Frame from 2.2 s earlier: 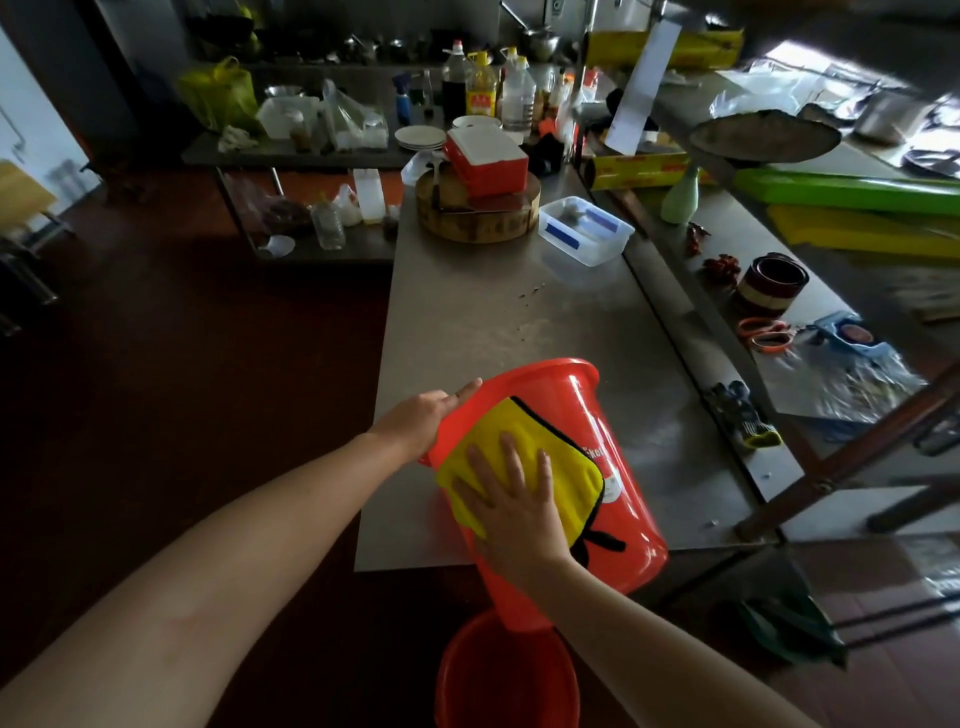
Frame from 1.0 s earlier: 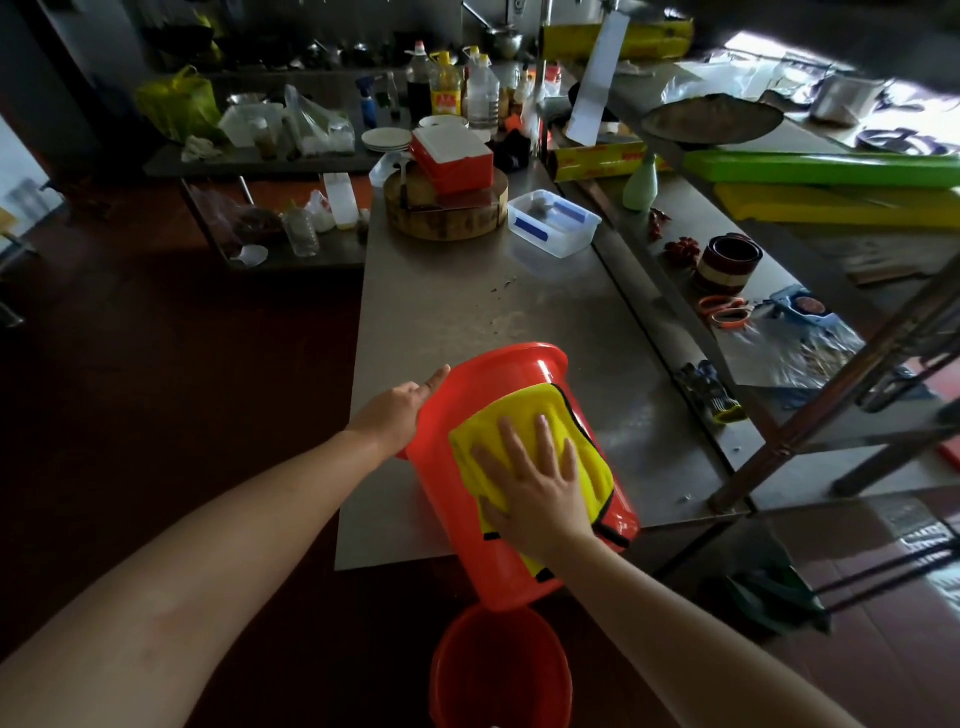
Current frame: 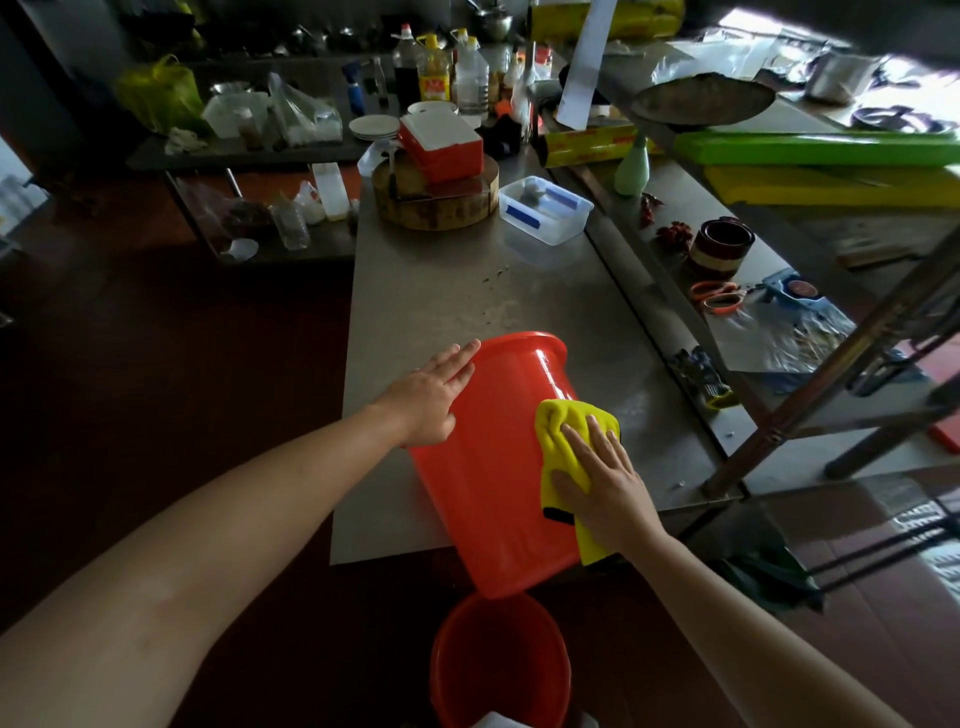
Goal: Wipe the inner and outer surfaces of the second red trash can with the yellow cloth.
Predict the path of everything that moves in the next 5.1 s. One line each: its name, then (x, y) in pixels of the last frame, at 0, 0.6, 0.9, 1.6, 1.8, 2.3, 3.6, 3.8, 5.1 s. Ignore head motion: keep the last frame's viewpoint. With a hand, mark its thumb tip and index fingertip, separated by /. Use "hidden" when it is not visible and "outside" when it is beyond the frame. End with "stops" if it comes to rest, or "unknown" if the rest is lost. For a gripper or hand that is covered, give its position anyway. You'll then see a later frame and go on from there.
yellow cloth with black trim: (582, 473) (527, 494) (582, 496) (518, 522) (528, 520) (610, 516) (491, 439) (518, 481) (552, 511)
left hand: (452, 412)/(470, 357) (456, 419)/(469, 361) (455, 422)/(466, 360) (448, 431)/(458, 365) (439, 437)/(452, 369) (447, 438)/(453, 367) (408, 391)/(432, 362) (405, 389)/(430, 360) (399, 406)/(416, 366)
right hand: (552, 475)/(562, 425) (494, 554)/(483, 493) (555, 509)/(563, 456) (491, 603)/(467, 541) (503, 586)/(488, 525) (589, 518)/(600, 469) (451, 488)/(445, 434) (481, 540)/(469, 481) (513, 548)/(514, 487)

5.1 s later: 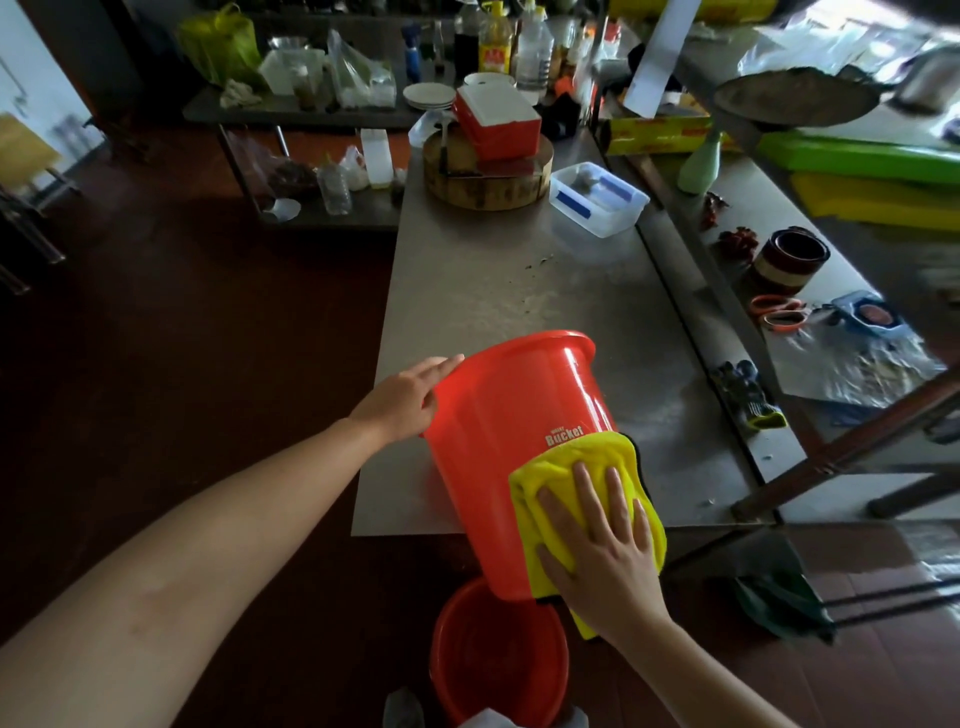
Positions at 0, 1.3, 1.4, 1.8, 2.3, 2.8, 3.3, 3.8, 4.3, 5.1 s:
red plastic bucket: (535, 461) (509, 469) (510, 469) (498, 472) (484, 473) (495, 482) (537, 472) (539, 451) (530, 450) (529, 449)
yellow cloth with black trim: (586, 519) (570, 540) (569, 538) (530, 442) (536, 488) (537, 526) (562, 478) (539, 414) (552, 405) (515, 416)
left hand: (439, 392)/(460, 353) (454, 365)/(468, 340) (473, 358)/(483, 333) (440, 363)/(456, 343) (414, 378)/(427, 356) (504, 358)/(501, 341) (513, 352)/(513, 346) (470, 353)/(492, 326) (448, 356)/(476, 325) (438, 363)/(465, 329)
right hand: (542, 550)/(549, 489) (528, 570)/(536, 507) (524, 570)/(534, 507) (484, 442)/(500, 391) (493, 511)/(502, 454) (490, 553)/(497, 493) (512, 484)/(525, 430) (480, 421)/(488, 375) (509, 403)/(523, 352) (458, 433)/(464, 382)

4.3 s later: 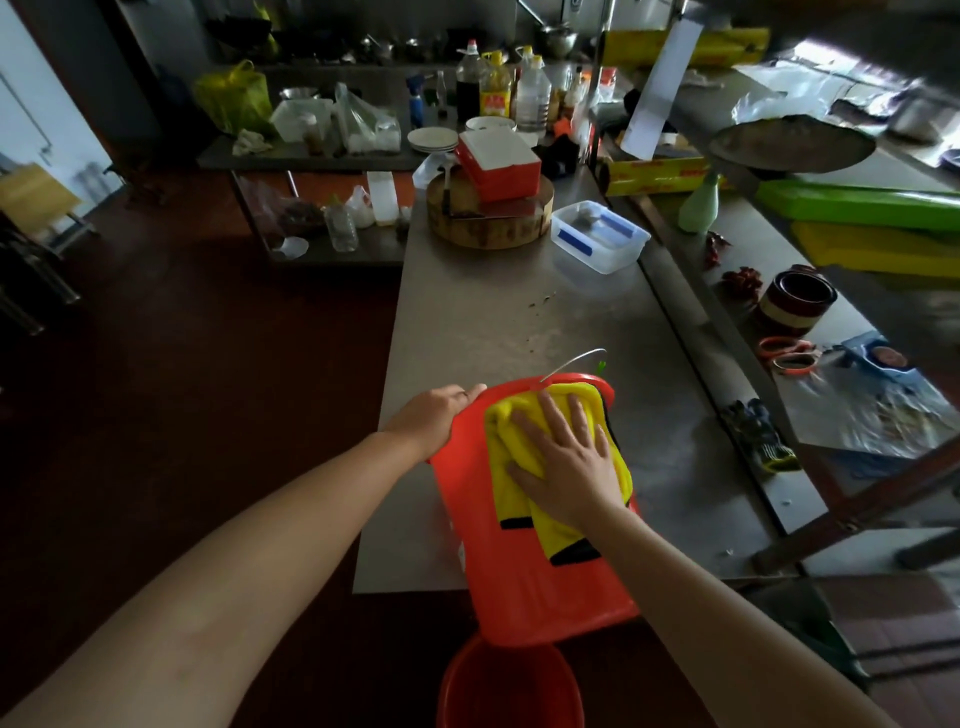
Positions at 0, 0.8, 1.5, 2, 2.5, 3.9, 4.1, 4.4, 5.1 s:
yellow cloth with black trim: (558, 462) (521, 473) (583, 483) (538, 496) (618, 512) (593, 542) (554, 555) (590, 561) (569, 490)
left hand: (451, 409)/(479, 377) (441, 416)/(468, 381) (435, 412)/(472, 376) (444, 406)/(479, 373) (450, 410)/(487, 372) (462, 408)/(497, 368) (456, 411)/(491, 371) (486, 401)/(499, 377) (458, 406)/(501, 370)
right hand: (513, 461)/(527, 406) (462, 492)/(467, 438) (543, 469)/(566, 422) (491, 520)/(494, 464) (597, 491)/(619, 450) (541, 567)/(550, 508) (509, 616)/(498, 554) (556, 611)/(563, 545) (514, 507)/(524, 455)

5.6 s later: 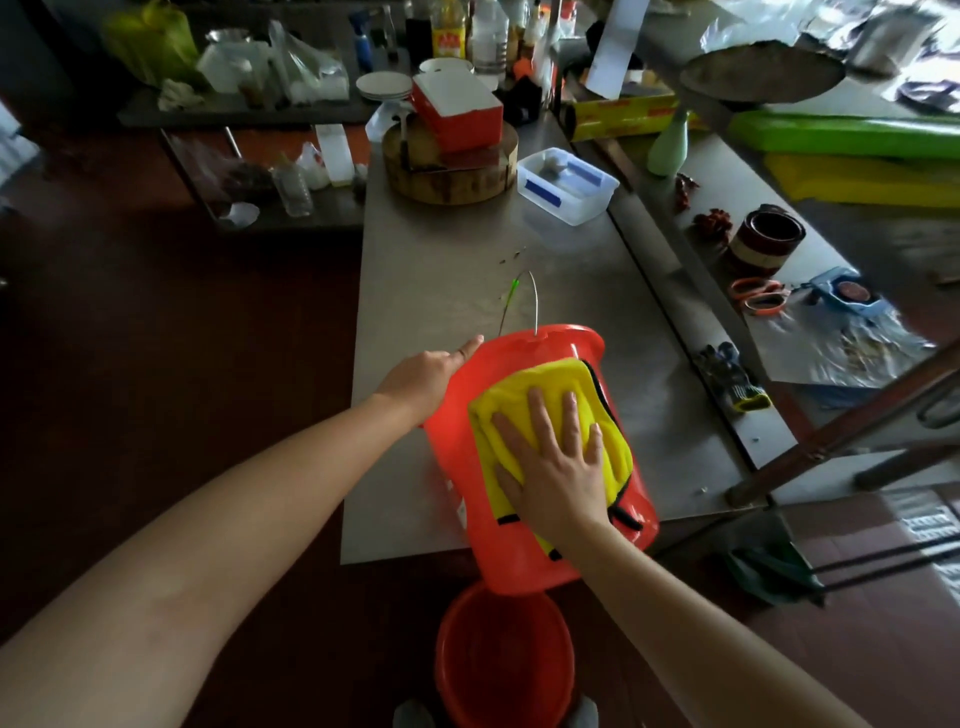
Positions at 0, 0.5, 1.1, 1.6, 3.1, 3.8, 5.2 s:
red plastic bucket: (538, 455) (535, 456) (531, 448) (530, 453) (499, 466) (490, 474) (505, 483)
yellow cloth with black trim: (550, 446) (579, 507) (550, 430) (570, 501) (535, 437) (549, 525) (547, 432)
left hand: (439, 372)/(477, 333) (434, 371)/(475, 331) (428, 385)/(459, 335) (507, 354)/(527, 316) (441, 366)/(465, 331) (448, 359)/(447, 345) (443, 375)/(457, 352)
right hand: (499, 471)/(507, 420) (528, 534)/(534, 474) (501, 442)/(509, 392) (522, 534)/(527, 477) (490, 439)/(502, 387) (508, 553)/(515, 492) (503, 416)/(525, 366)

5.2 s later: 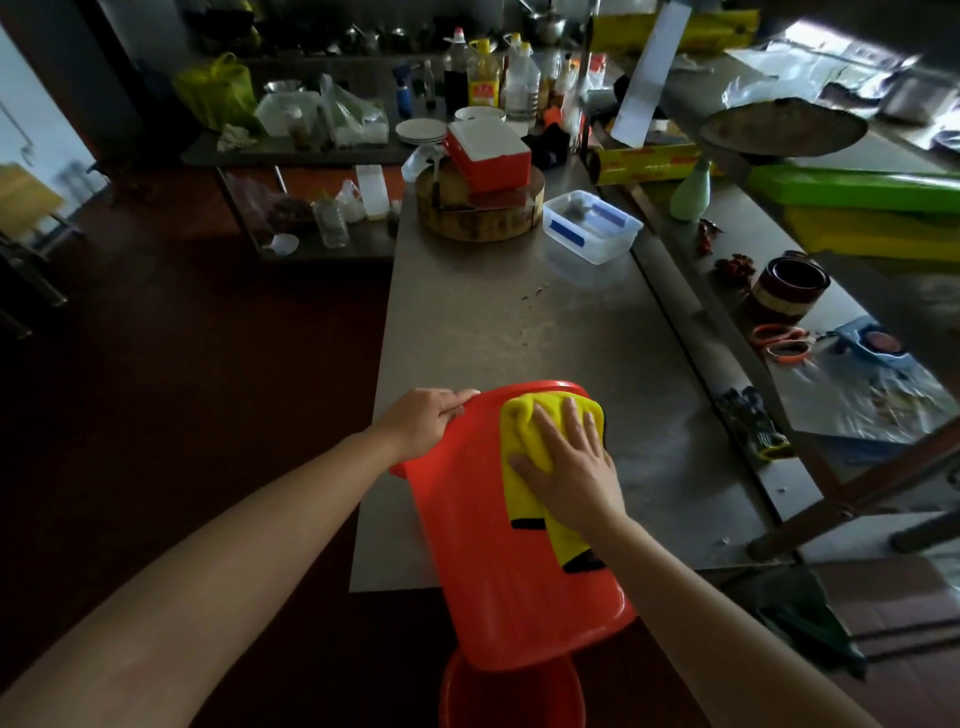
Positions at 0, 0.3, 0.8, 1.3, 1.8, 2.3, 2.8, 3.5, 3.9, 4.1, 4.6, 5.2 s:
red plastic bucket: (514, 521) (514, 524) (511, 525) (509, 526) (511, 526) (513, 494) (518, 499) stops
yellow cloth with black trim: (558, 471) (576, 477) (504, 498) (578, 514) (504, 519) (567, 509) (560, 525) (589, 557) (586, 563) (550, 563) (610, 581) (529, 453)
left hand: (458, 409)/(473, 387) (448, 414)/(462, 390) (438, 410)/(462, 385) (425, 411)/(455, 383) (422, 412)/(452, 385) (434, 393)/(467, 366) (427, 399)/(458, 367) (448, 414)/(464, 371) (455, 515)/(484, 406) (454, 512)/(477, 406) (470, 510)/(484, 393) (435, 453)/(472, 378)
right hand: (515, 453)/(539, 404) (546, 441)/(573, 411) (447, 533)/(445, 477) (548, 490)/(571, 445) (444, 567)/(440, 507) (525, 517)/(540, 460) (504, 544)/(512, 487) (558, 573)/(571, 510) (539, 583)/(553, 521) (501, 618)/(500, 552) (575, 595)/(592, 532) (471, 460)/(481, 408)

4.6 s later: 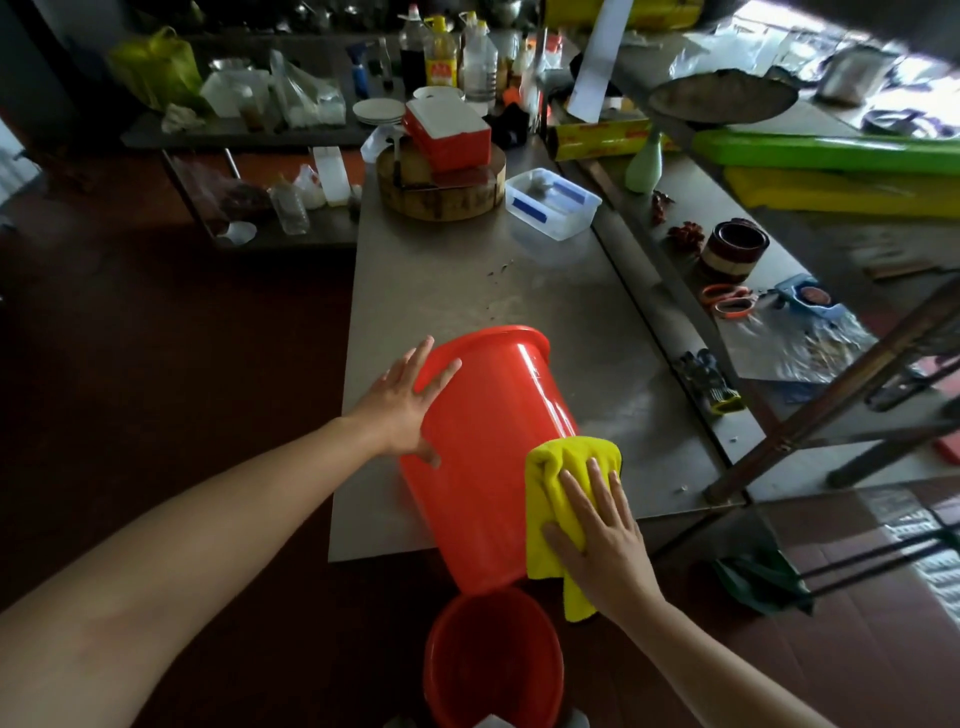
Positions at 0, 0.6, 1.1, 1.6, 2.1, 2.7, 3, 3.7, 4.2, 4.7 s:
red plastic bucket: (498, 453) (493, 455) (496, 449) (494, 453) (493, 451) (485, 458) (472, 462) (474, 464) (450, 481) (449, 501)
yellow cloth with black trim: (576, 515) (497, 405) (542, 493) (518, 436) (530, 455) (522, 459) (490, 401) (546, 504) (465, 414) (506, 502)
left hand: (444, 464)/(451, 351) (407, 412)/(439, 338) (411, 414)/(434, 337) (410, 422)/(429, 343) (396, 428)/(411, 352) (438, 372)/(448, 331) (424, 373)/(434, 334) (456, 368)/(444, 329) (387, 398)/(384, 359) (463, 360)/(451, 359)
right hand: (545, 530)/(559, 474) (442, 416)/(450, 366) (502, 525)/(505, 468) (472, 440)/(479, 387) (492, 473)/(494, 420) (480, 477)/(481, 424) (445, 405)/(451, 356) (520, 522)/(522, 465) (423, 418)/(430, 368) (466, 519)/(472, 461)

